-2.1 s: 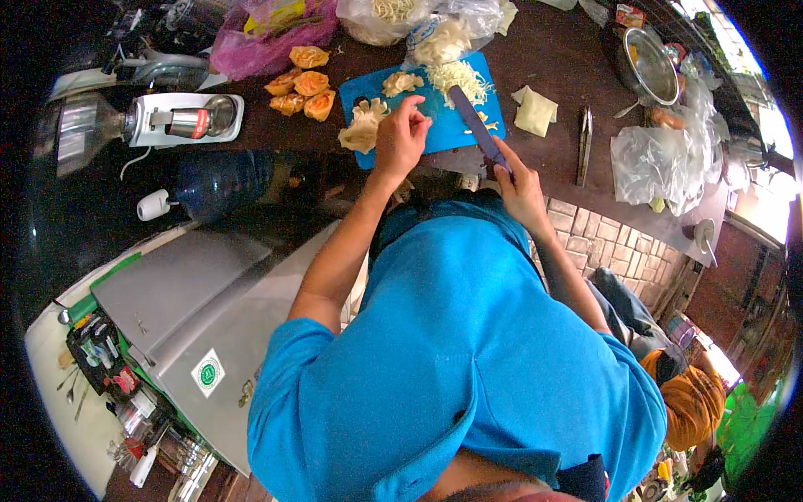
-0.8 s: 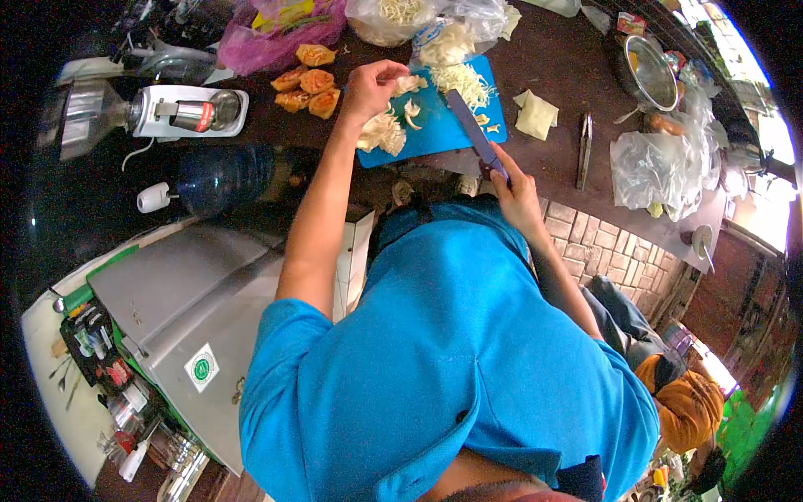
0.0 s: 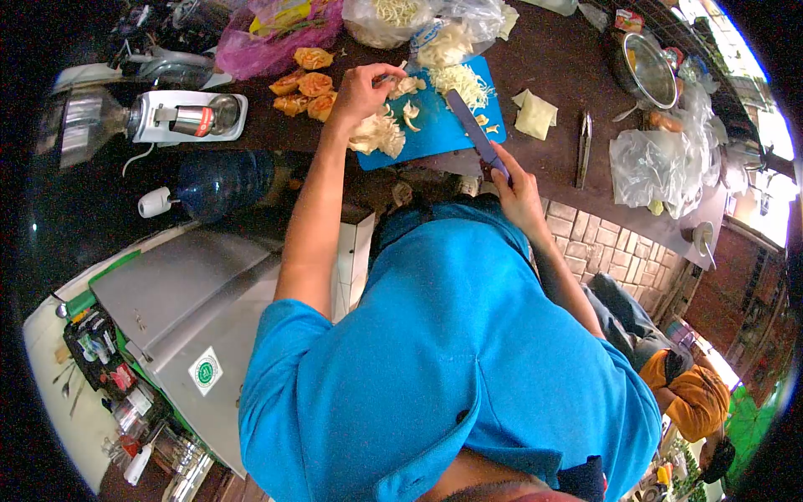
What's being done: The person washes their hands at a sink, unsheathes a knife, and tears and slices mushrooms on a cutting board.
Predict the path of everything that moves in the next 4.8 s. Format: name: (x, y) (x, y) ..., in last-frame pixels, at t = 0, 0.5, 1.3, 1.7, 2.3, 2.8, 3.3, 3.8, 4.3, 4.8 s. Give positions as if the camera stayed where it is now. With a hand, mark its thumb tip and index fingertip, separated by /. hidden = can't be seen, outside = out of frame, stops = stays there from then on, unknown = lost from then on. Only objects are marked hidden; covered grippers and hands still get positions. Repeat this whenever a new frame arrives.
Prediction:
purple kitchen knife: (477, 133) (475, 133) (477, 131) (471, 129) (469, 127) (471, 131) (468, 134) (452, 139) (449, 143) (445, 142)
thin oyster mushroom piece: (410, 115) (410, 115) (416, 114) (420, 116) (427, 113) (427, 115) (425, 111) (423, 118) stops
left hand: (393, 82)/(399, 72) (399, 74)/(401, 56) (417, 104)/(413, 98) (424, 119)/(422, 95) (422, 116)/(421, 97) (426, 124)/(425, 114) (423, 121)/(421, 121) (419, 129)/(415, 129) (420, 131)/(414, 135) (419, 131)/(414, 136)
right hand: (494, 171)/(493, 143) (493, 170)/(491, 143) (493, 170)/(492, 143) (489, 167)/(487, 140) (487, 166)/(485, 139) (490, 168)/(487, 138) (489, 173)/(484, 142) (477, 176)/(466, 146) (477, 183)/(464, 149) (476, 181)/(459, 146)

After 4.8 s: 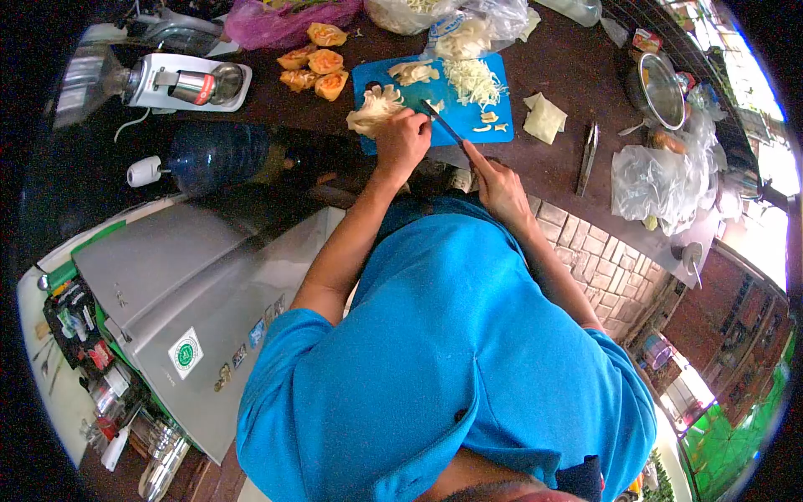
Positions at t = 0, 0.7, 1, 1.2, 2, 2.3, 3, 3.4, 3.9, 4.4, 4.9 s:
purple kitchen knife: (453, 134) (455, 136) (451, 138) (450, 137) (454, 130) (465, 127) (482, 124) (479, 124) (477, 128) (464, 130) (463, 131)
left hand: (428, 120)/(422, 125) (426, 124)/(420, 127) (426, 124)/(418, 129) (427, 124)/(420, 128) (429, 125)/(421, 125) (434, 115)/(427, 113) (449, 122)/(441, 109) (449, 115)/(448, 108) (440, 118)/(438, 116) stops
right hand: (480, 177)/(468, 141) (479, 175)/(470, 145) (477, 177)/(466, 146) (476, 176)/(465, 144) (475, 166)/(467, 135) (483, 164)/(479, 133) (495, 163)/(496, 130) (494, 164)/(496, 132) (491, 167)/(491, 134) (484, 169)/(478, 138) (484, 169)/(475, 139)

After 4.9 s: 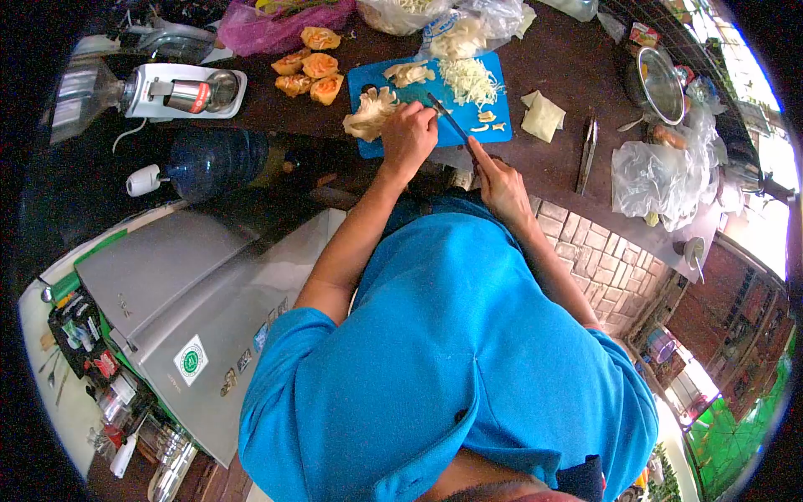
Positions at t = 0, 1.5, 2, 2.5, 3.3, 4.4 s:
purple kitchen knife: (460, 132) (472, 141) (487, 126) (488, 123) (505, 118) (408, 125)
thin oyster mushroom piece: (439, 112) (438, 108) (432, 85) hidden hidden hidden
left hand: (434, 118)/(430, 119) (433, 115)/(429, 116) (426, 93)/(422, 92) (378, 112)/(365, 90) (364, 111)/(350, 107) (350, 120)/(346, 115)
right hand: (482, 170)/(473, 140) (499, 179)/(492, 147) (507, 169)/(507, 137) (505, 169)/(505, 137) (514, 164)/(519, 133) (436, 157)/(425, 124)

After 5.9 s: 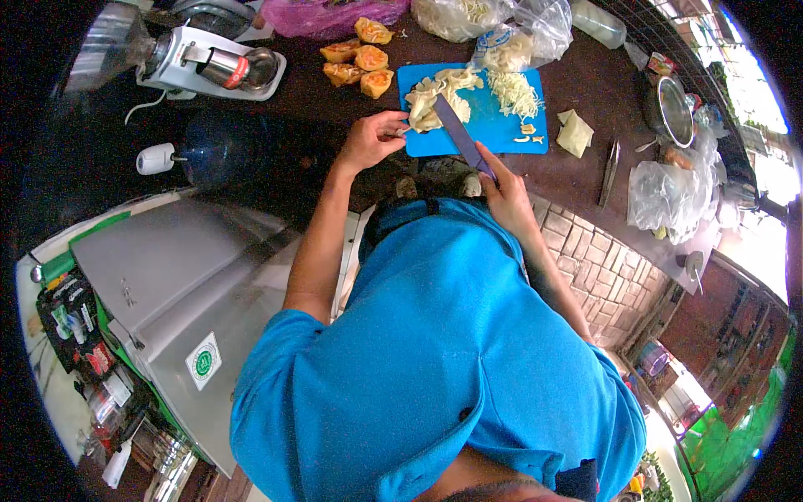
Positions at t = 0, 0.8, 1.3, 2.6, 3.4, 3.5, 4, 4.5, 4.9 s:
purple kitchen knife: (463, 139) (438, 147) (435, 148) (532, 133) (525, 130) (523, 132) (526, 132) (488, 133) (468, 152)
left hand: (404, 139)/(407, 117) (408, 136)/(403, 132) (404, 135)/(402, 133) (456, 77)/(459, 66) (437, 86)/(430, 76) (440, 77)/(434, 68) (443, 75)/(444, 68) (426, 118)/(409, 107) (414, 130)/(407, 127)
right hand: (483, 176)/(479, 146) (472, 185)/(454, 151) (467, 183)/(450, 152) (539, 179)/(548, 150) (541, 174)/(542, 144) (539, 175)/(540, 145) (542, 177)/(544, 147) (515, 172)/(510, 138) (504, 185)/(487, 154)

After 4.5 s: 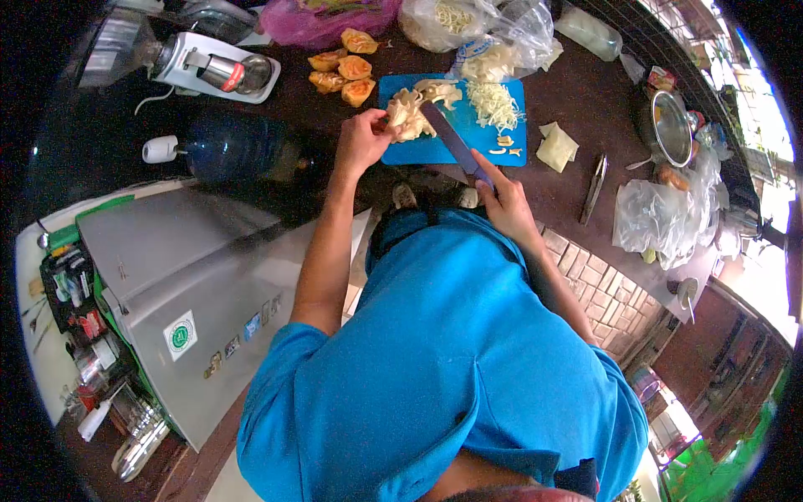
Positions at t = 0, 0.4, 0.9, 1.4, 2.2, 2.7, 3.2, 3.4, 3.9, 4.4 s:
purple kitchen knife: (454, 143) (430, 162) (422, 161) (419, 162) (417, 160) (412, 157) (415, 163) (415, 160) (427, 156) (485, 141)
large oyster mushroom cluster: (409, 114) (414, 108) (414, 108) (414, 108) (414, 108) (414, 108) (414, 108) (414, 108) (412, 110) (411, 94)
fan-shaped oyster mushroom piece: hidden (389, 122) (385, 127) (380, 129) (380, 130) (374, 133) (372, 134) (368, 134) (362, 139) (397, 127)
left hand: (400, 128)/(386, 117) (389, 139)/(385, 135) (388, 146)/(384, 141) (387, 145)/(385, 142) (387, 145)/(386, 142) (379, 148)/(378, 145) (379, 146)/(376, 142) (375, 145)/(373, 142) (368, 145)/(368, 143) (399, 137)/(386, 125)
right hand: (480, 183)/(476, 148) (465, 195)/(449, 164) (455, 199)/(434, 160) (450, 199)/(428, 161) (449, 197)/(432, 157) (446, 199)/(427, 162) (448, 199)/(429, 162) (445, 196)/(427, 158) (459, 193)/(447, 160) (497, 189)/(502, 156)

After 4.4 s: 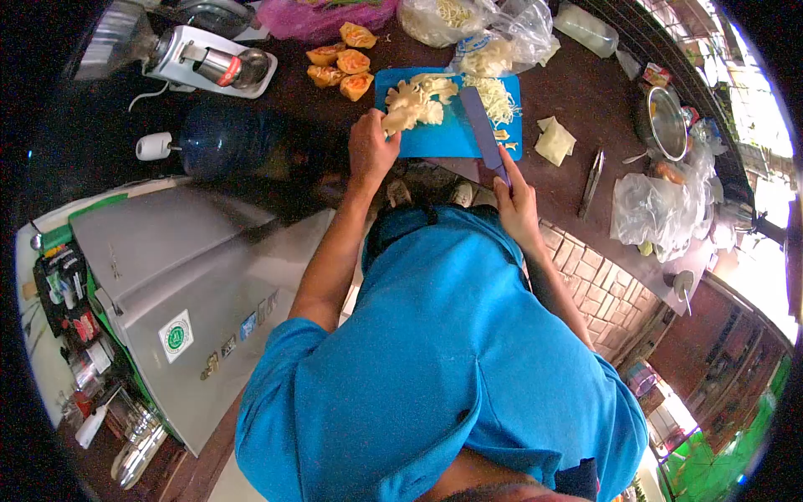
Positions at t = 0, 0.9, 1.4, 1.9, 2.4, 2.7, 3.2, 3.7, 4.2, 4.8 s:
purple kitchen knife: (484, 134) (502, 134) (496, 136) (490, 141) (477, 144) (467, 143) (465, 141) (460, 136) (482, 127) (488, 130)
fan-shaped oyster mushroom piece: (395, 120) (395, 105) (440, 127) (439, 120) (444, 124) (438, 118) (443, 120) (434, 120) (438, 123) (446, 118)
left hand: (397, 131)/(384, 119) (403, 104)/(389, 97) (436, 137)/(425, 130) (431, 128)/(420, 129) (429, 130)/(424, 120) (432, 125)/(423, 115) (426, 132)/(424, 127) (423, 130)/(423, 121) (436, 133)/(433, 126) (439, 124)/(443, 123)
right hand: (497, 182)/(501, 150) (511, 180)/(517, 150) (507, 182)/(514, 150) (503, 183)/(507, 151) (494, 186)/(493, 152) (490, 186)/(488, 154) (490, 182)/(483, 147) (484, 178)/(478, 146) (497, 171)/(501, 139) (501, 174)/(506, 143)

